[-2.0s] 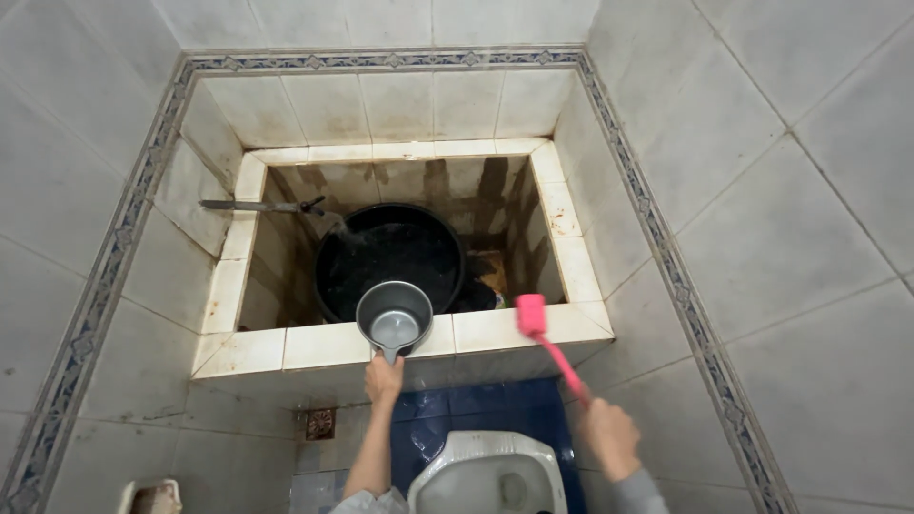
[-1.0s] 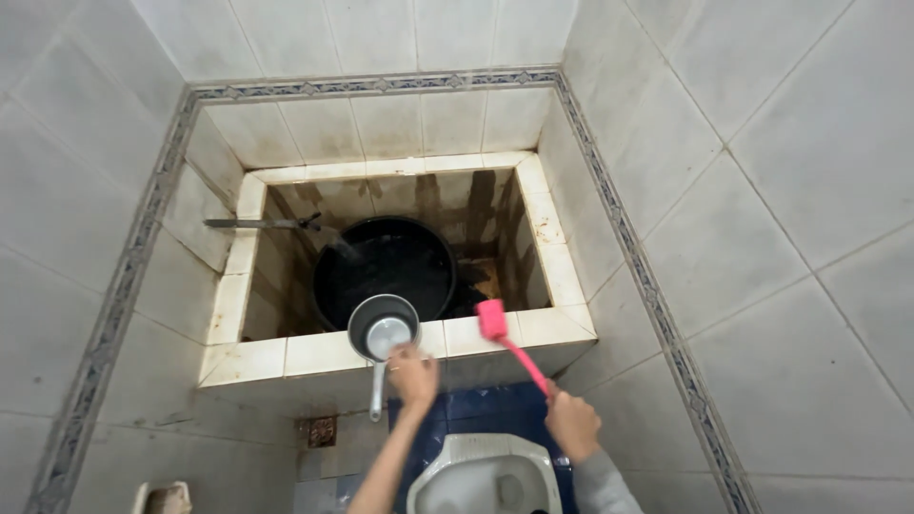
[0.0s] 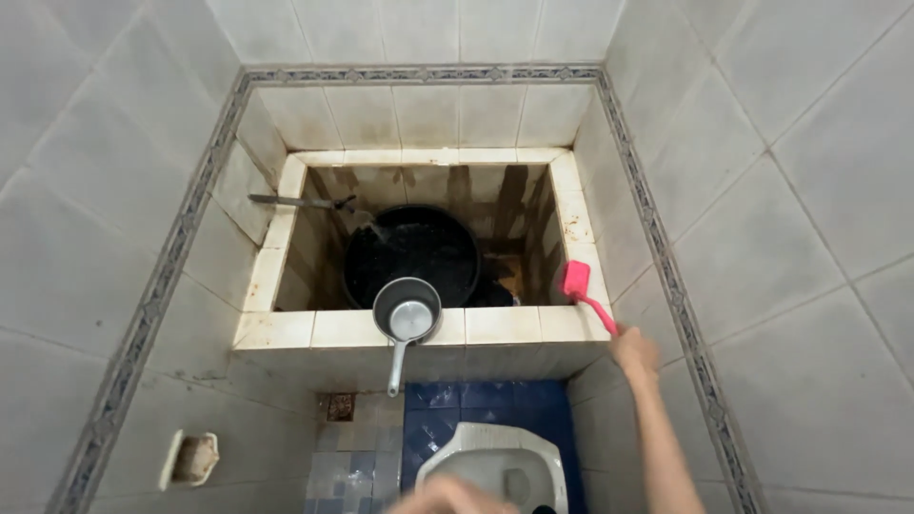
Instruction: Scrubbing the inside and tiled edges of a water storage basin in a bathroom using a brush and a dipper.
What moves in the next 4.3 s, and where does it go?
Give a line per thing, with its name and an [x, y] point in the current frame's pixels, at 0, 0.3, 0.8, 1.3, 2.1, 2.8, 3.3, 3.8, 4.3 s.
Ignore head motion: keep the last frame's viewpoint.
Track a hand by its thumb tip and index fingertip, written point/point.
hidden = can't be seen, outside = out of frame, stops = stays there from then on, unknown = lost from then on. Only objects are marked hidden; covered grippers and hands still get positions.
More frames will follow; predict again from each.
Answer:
gray plastic water dipper: [407, 317] [407, 317] [409, 315] [366, 292] [273, 331] [140, 323] [82, 322] [25, 325] outside
pink long-handled scrub brush: [587, 300] [614, 320] [538, 336] [575, 356] [506, 348] [455, 349] [469, 349] [342, 343] [415, 344]
right hand: [613, 337]/[613, 329] [644, 367]/[647, 358] [580, 399]/[589, 391] [597, 412]/[603, 419] [529, 404]/[536, 397] [468, 396]/[473, 394] [473, 396]/[480, 386] [358, 393]/[366, 389] [413, 388]/[421, 389]

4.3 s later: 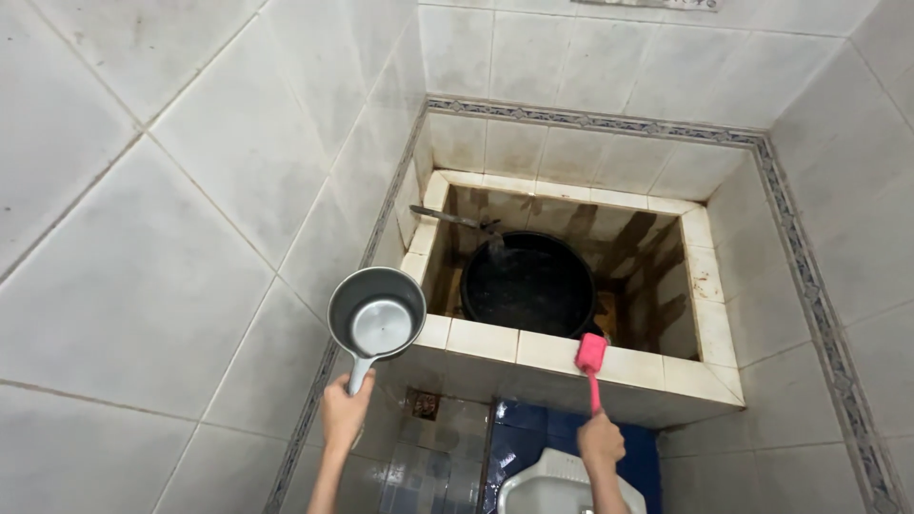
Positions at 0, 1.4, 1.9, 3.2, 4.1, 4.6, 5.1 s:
gray plastic water dipper: [376, 318] [317, 329] [315, 411] [329, 388] [375, 281] [368, 270] [362, 277]
pink long-handled scrub brush: [593, 377] [420, 344] [396, 359] [395, 309] [418, 247] [425, 239] [418, 253]
left hand: [371, 370]/[361, 386] [340, 389]/[333, 403] [356, 476]/[356, 501] [346, 457]/[340, 472] [382, 334]/[376, 350] [380, 325]/[373, 341] [378, 335]/[372, 352]
right hand: [592, 418]/[593, 420] [459, 358]/[462, 361] [436, 363]/[443, 369] [423, 337]/[426, 335] [445, 280]/[445, 278] [455, 270]/[455, 265] [461, 286]/[455, 275]

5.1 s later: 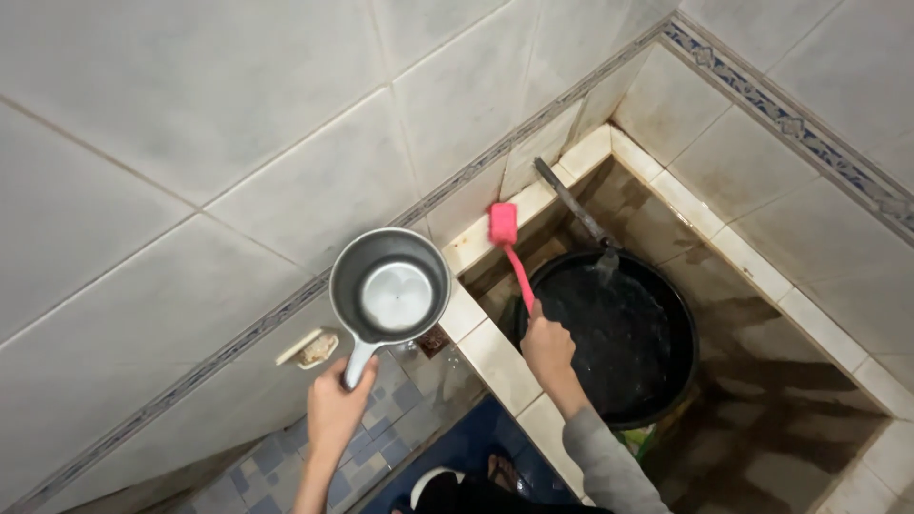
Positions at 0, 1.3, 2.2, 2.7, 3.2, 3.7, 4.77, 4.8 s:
gray plastic water dipper: [388, 291] [221, 412] [197, 448] [206, 464] [211, 445] [222, 461] [249, 452] [251, 452]
pink long-handled scrub brush: [510, 253] [428, 362] [390, 353] [419, 414] [429, 411] [371, 344] [415, 393] [411, 387]
left hand: [374, 361]/[364, 368] [216, 512]/[206, 503] outside outside [231, 509]/[220, 503] outside outside outside
right hand: [530, 327]/[534, 305] [461, 406]/[465, 398] [429, 385]/[431, 380] [470, 452]/[467, 437] [482, 456]/[471, 431] [416, 382]/[419, 371] [473, 440]/[465, 418] [465, 430]/[458, 408]

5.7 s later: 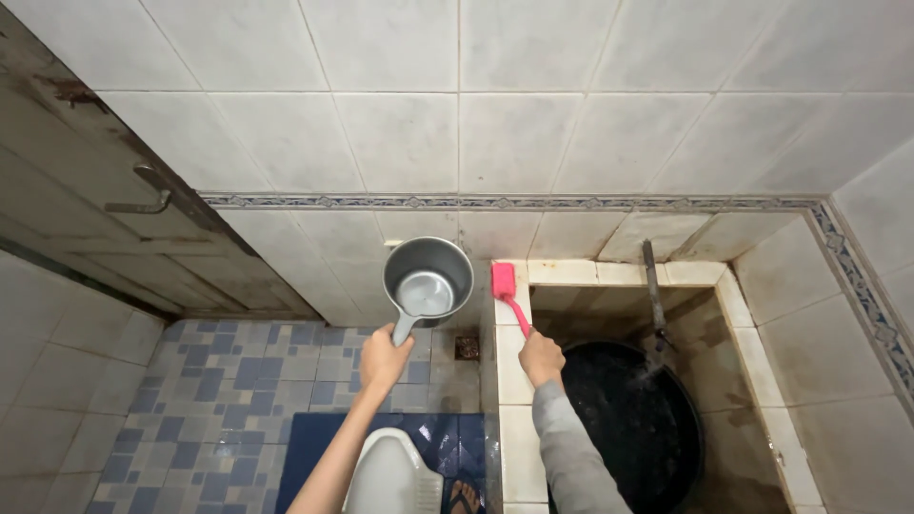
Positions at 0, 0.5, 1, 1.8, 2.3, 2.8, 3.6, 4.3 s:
gray plastic water dipper: [427, 284] [444, 282] [448, 283] [439, 283] [435, 281] stops
pink long-handled scrub brush: [513, 303] [559, 325] [535, 348] [528, 324] [545, 363] [529, 306] [524, 294] [532, 291]
left hand: [410, 335]/[401, 332] [424, 331]/[415, 325] [429, 331]/[421, 327] [422, 332]/[412, 325] [419, 329]/[410, 326] stops
right hand: [533, 344]/[531, 336] [567, 375]/[569, 369] [555, 409]/[554, 386] [551, 382]/[550, 367] [570, 431]/[570, 404] [547, 347]/[546, 343] [544, 335]/[542, 329] [548, 329]/[548, 332]

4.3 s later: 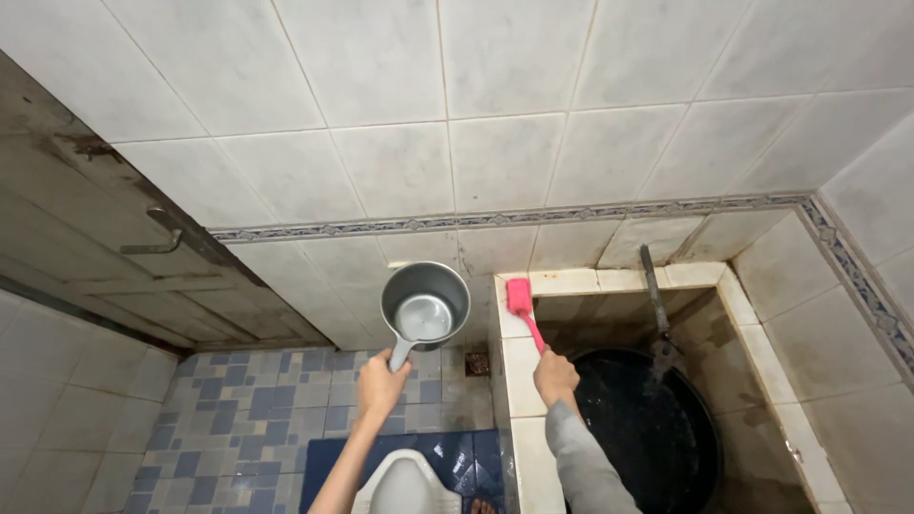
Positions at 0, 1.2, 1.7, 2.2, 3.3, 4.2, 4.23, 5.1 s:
gray plastic water dipper: [424, 308] [450, 305] [447, 305] [459, 304] [451, 301] [450, 309] stops
pink long-handled scrub brush: [527, 317] [543, 305] [572, 300] [622, 308] [577, 308] [647, 310] [645, 308] [545, 325]
left hand: [409, 361]/[401, 355] [430, 356]/[421, 349] [431, 357]/[422, 350] [439, 353]/[429, 351] [432, 353]/[423, 348] [431, 359]/[420, 352] stops
right hand: [546, 355]/[546, 358] [570, 339]/[573, 352] [593, 331]/[595, 340] [623, 331]/[624, 341] [607, 347]/[610, 345] [650, 334]/[651, 344] [648, 332]/[648, 342] [561, 352]/[564, 363]

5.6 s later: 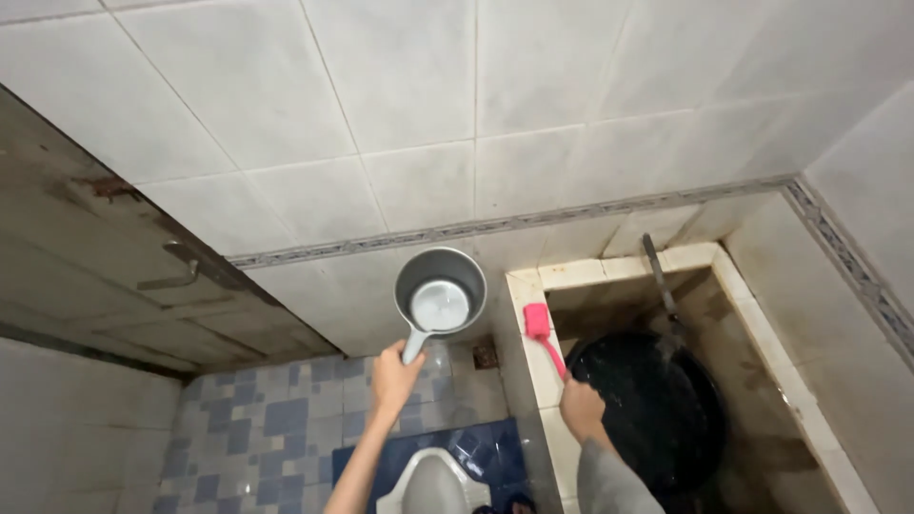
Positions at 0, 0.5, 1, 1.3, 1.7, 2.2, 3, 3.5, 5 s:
gray plastic water dipper: [440, 296] [432, 284] [443, 276] [445, 273] [448, 274] [455, 277] [447, 284] [438, 290] [453, 289]
pink long-handled scrub brush: [547, 344] [540, 364] [519, 308] [535, 334] [535, 321] [559, 298] [542, 302] [583, 283] [567, 286]
left hand: [424, 347]/[413, 346] [417, 336]/[409, 335] [422, 329]/[412, 326] [425, 326]/[415, 324] [427, 323]/[419, 320] [433, 325]/[424, 323] [430, 334]/[423, 332] [424, 341]/[413, 343] [438, 339]/[426, 341]
right hand: [571, 381]/[568, 378] [565, 411]/[567, 405] [539, 345]/[542, 351] [561, 389]/[561, 375] [553, 361]/[552, 364] [567, 338]/[567, 342] [558, 336]/[559, 341] [590, 314]/[591, 319] [597, 325]/[597, 323]

